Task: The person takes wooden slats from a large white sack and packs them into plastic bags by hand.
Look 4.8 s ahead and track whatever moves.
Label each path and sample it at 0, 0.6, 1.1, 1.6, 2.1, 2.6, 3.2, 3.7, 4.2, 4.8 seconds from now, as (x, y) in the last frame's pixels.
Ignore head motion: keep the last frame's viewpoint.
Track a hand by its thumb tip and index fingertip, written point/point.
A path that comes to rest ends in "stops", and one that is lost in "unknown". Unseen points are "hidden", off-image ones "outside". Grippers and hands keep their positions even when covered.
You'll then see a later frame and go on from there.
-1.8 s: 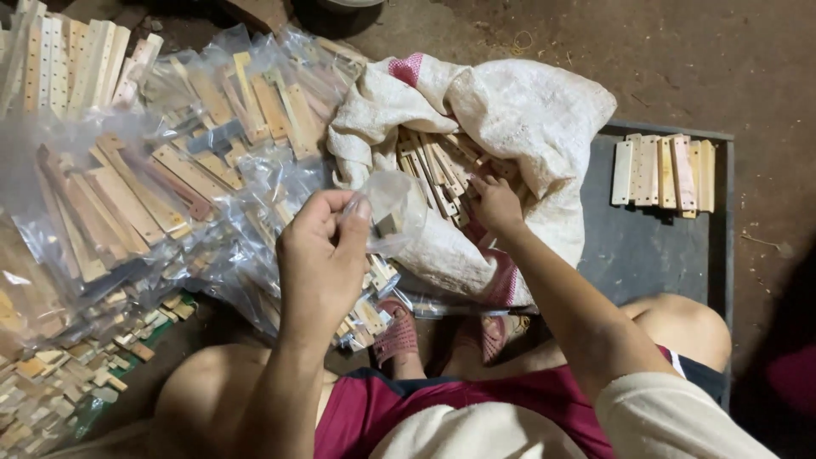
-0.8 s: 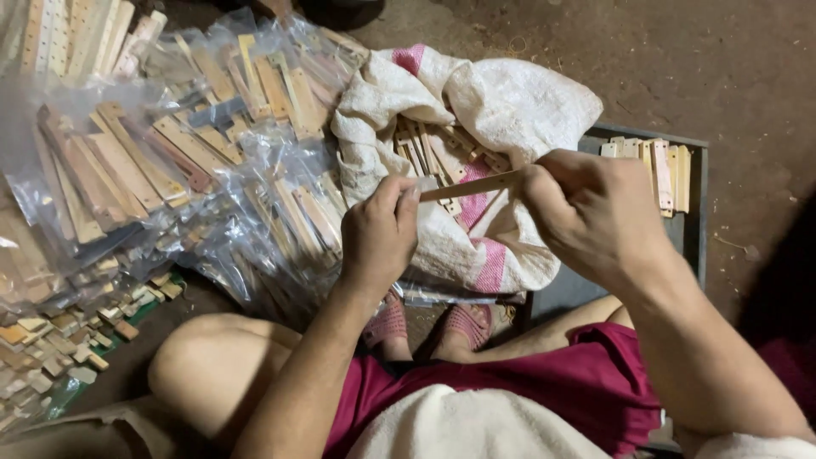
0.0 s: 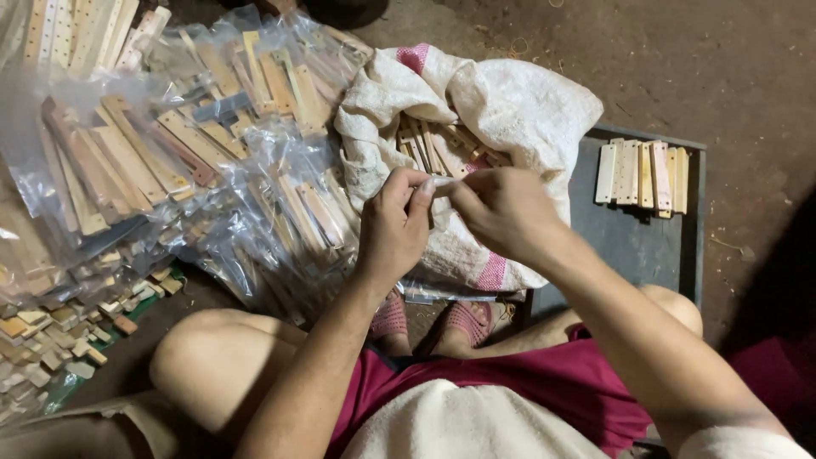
clear plastic bag: (436, 198) (438, 194) (420, 210) (418, 202) (422, 199) (431, 198) (435, 201) (441, 205) (428, 201) (458, 142)
pinkish wooden slat with notch: hidden hidden hidden hidden (468, 176) (494, 152) (590, 154) (486, 206) hidden hidden
left hand: (428, 184)/(433, 186) (422, 194)/(422, 192) (393, 193)/(396, 188) (391, 190)/(396, 183) (396, 184)/(401, 181) (404, 181)/(407, 178) (411, 188)/(412, 184) (423, 189)/(424, 190) (420, 193)/(425, 191) (502, 220)/(479, 173)
right hand: (450, 192)/(463, 218) (448, 186)/(464, 163) (482, 130)/(477, 139) (454, 188)/(465, 173) (462, 184)/(465, 184) (530, 180)/(526, 173) (687, 194)/(705, 156) (550, 217)/(547, 195) (440, 193)/(456, 156) (495, 112)/(485, 129)

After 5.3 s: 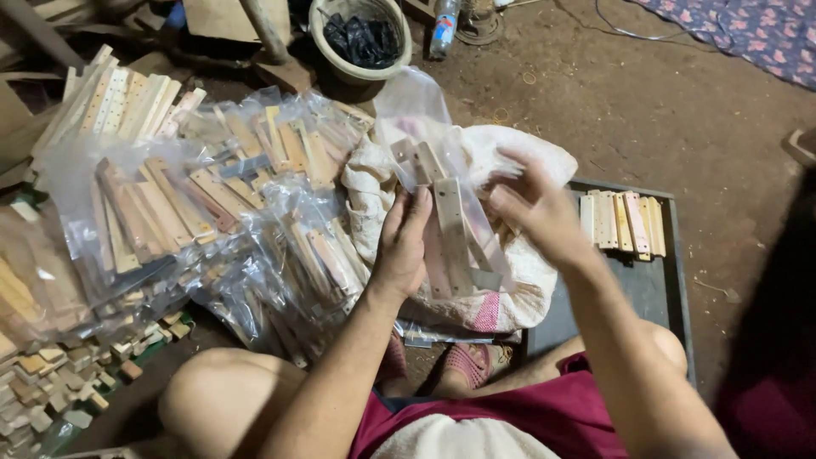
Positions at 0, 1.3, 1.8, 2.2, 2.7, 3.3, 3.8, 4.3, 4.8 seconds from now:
clear plastic bag: (442, 198) (401, 204) (426, 226) (418, 248) (392, 236) (287, 225) (302, 255) stops
white woven sack with pink stripe: (462, 227) (462, 227) (462, 227) (462, 227) (462, 227) (462, 227) (462, 227) (462, 208) (460, 208)
left hand: (431, 192)/(434, 176) (438, 204)/(411, 179) (451, 215)/(431, 205) (442, 205)/(421, 192) (420, 262)/(409, 250) (293, 252)/(267, 246) (348, 236)/(375, 237) (440, 255)/(438, 249) (424, 245)/(425, 239)
right hand: (488, 200)/(502, 147) (467, 256)/(467, 221) (426, 310)/(434, 296) (413, 326)/(432, 311) (402, 310)/(412, 301) (300, 292)/(309, 260) (358, 274)/(349, 241) (458, 345)/(452, 335) (456, 319)/(457, 320)

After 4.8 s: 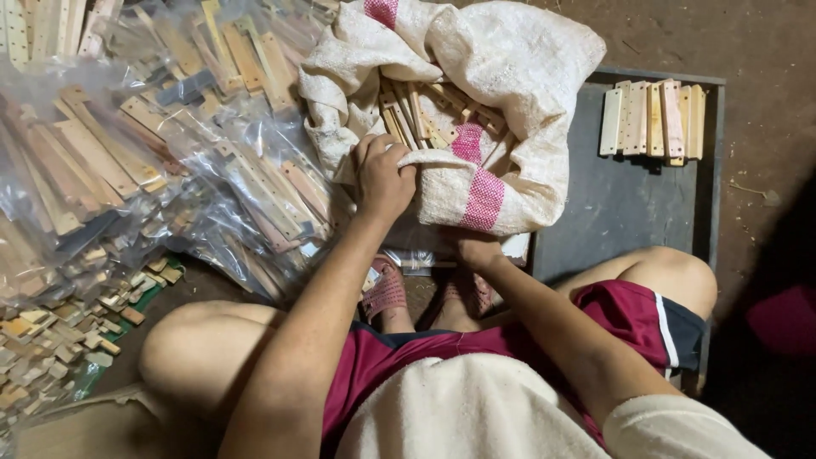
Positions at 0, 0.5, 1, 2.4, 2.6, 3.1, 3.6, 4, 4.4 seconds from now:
clear plastic bag: hidden (463, 245) (499, 183) (523, 157) (520, 159) (532, 166) (532, 140) (517, 122) (531, 131)
left hand: (407, 167)/(407, 160) (422, 166)/(410, 149) (448, 185)/(453, 197) (510, 134)/(510, 137) (512, 117)/(509, 143) (516, 150)/(509, 157) (514, 128)/(513, 131) (507, 113)/(505, 117) (517, 125)/(520, 117)
right hand: (448, 245)/(449, 246) (460, 228)/(463, 250) (611, 121)/(524, 122) (517, 190)/(528, 181) (516, 184)/(536, 179) (555, 155)/(571, 176) (624, 89)/(610, 109) (603, 151)/(615, 151) (624, 139)/(618, 144)

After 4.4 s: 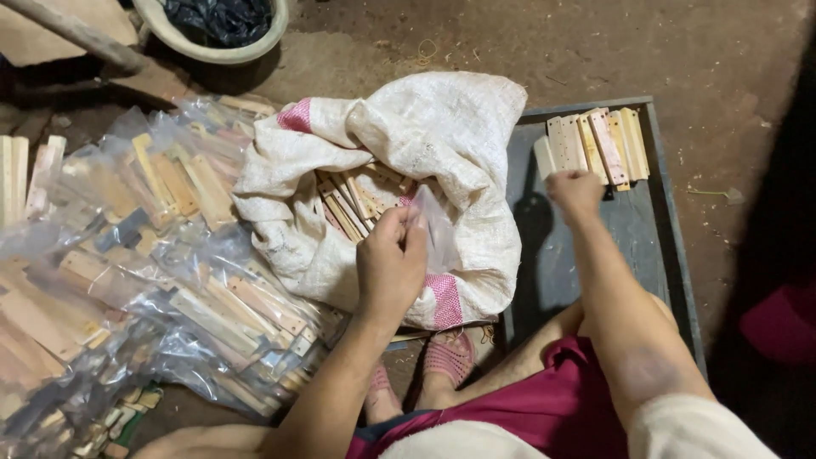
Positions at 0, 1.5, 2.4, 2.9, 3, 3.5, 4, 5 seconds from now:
clear plastic bag: (433, 229) (451, 232) (455, 236) (438, 239) (445, 242) (441, 245) (449, 236) (450, 238)
short whitish wooden slat: (544, 158) (450, 235) hidden hidden hidden hidden hidden hidden
wide pale wooden slat with holes: (569, 144) (569, 144) (569, 144) (569, 144) (569, 144) (569, 144) (572, 151) (592, 169)
left hand: (418, 228)/(421, 217) (422, 224)/(428, 221) (438, 232)/(444, 233) (431, 242)/(433, 240) (424, 249)/(423, 243) (417, 237)/(418, 233) (421, 231)/(429, 209) (433, 232)/(437, 222)
right hand: (560, 178)/(556, 183) (472, 234)/(469, 210) (479, 244)/(458, 239) (447, 244)/(459, 237) (472, 225)/(473, 220) (514, 164)/(512, 166) (567, 191)/(574, 192) (665, 195)/(660, 190)

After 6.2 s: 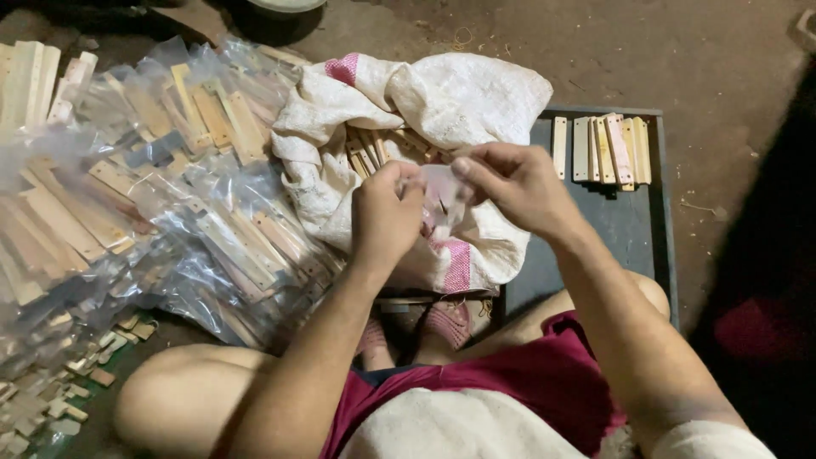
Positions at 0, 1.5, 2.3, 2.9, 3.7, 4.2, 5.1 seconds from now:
clear plastic bag: (441, 200) (408, 199) (340, 189) (358, 188) (380, 197) (400, 191) (398, 171)
long light wooden slat: hidden hidden (415, 185) (423, 152) (380, 188) hidden hidden
left hand: (418, 186)/(424, 178) (380, 180)/(382, 170) (310, 161)/(327, 157) (324, 164)/(339, 160) (371, 177)/(385, 175) (387, 183)/(402, 182) (398, 180)/(397, 197)
right hand: (457, 167)/(454, 162) (491, 190)/(487, 194) (417, 208)/(425, 203) (452, 168)/(457, 168) (388, 200)/(392, 206) (384, 192)/(404, 149) (415, 34)/(388, 45)

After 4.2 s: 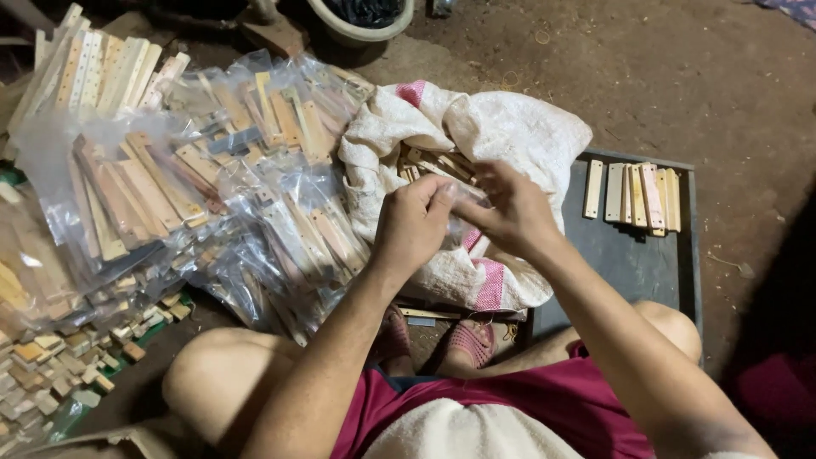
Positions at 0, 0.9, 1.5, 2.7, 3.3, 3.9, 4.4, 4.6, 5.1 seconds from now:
clear plastic bag: (462, 204) (469, 184) (419, 221) (187, 145) (236, 146) stops
clear plastic bag: hidden hidden hidden hidden hidden (448, 278) (452, 277) (452, 275) (509, 287)
white woven sack with pink stripe: (462, 191) (462, 191) (462, 191) (462, 191) (462, 191) (469, 173) (468, 166) (463, 162) (475, 180)
left hand: (460, 193)/(470, 194) (467, 192)/(463, 207) (382, 137)/(381, 154) (212, 160)/(194, 160) (376, 238)/(379, 236) (448, 172)/(435, 191) (421, 169)/(425, 180) (421, 174)/(423, 184) (498, 287)/(506, 262)
right hand: (448, 203)/(468, 169) (520, 71)/(488, 78) (444, 283)/(436, 255) (250, 209)/(244, 190) (404, 261)/(400, 259) (468, 273)/(464, 272) (472, 277)/(479, 269) (489, 276)/(497, 279) (510, 256)/(510, 268)

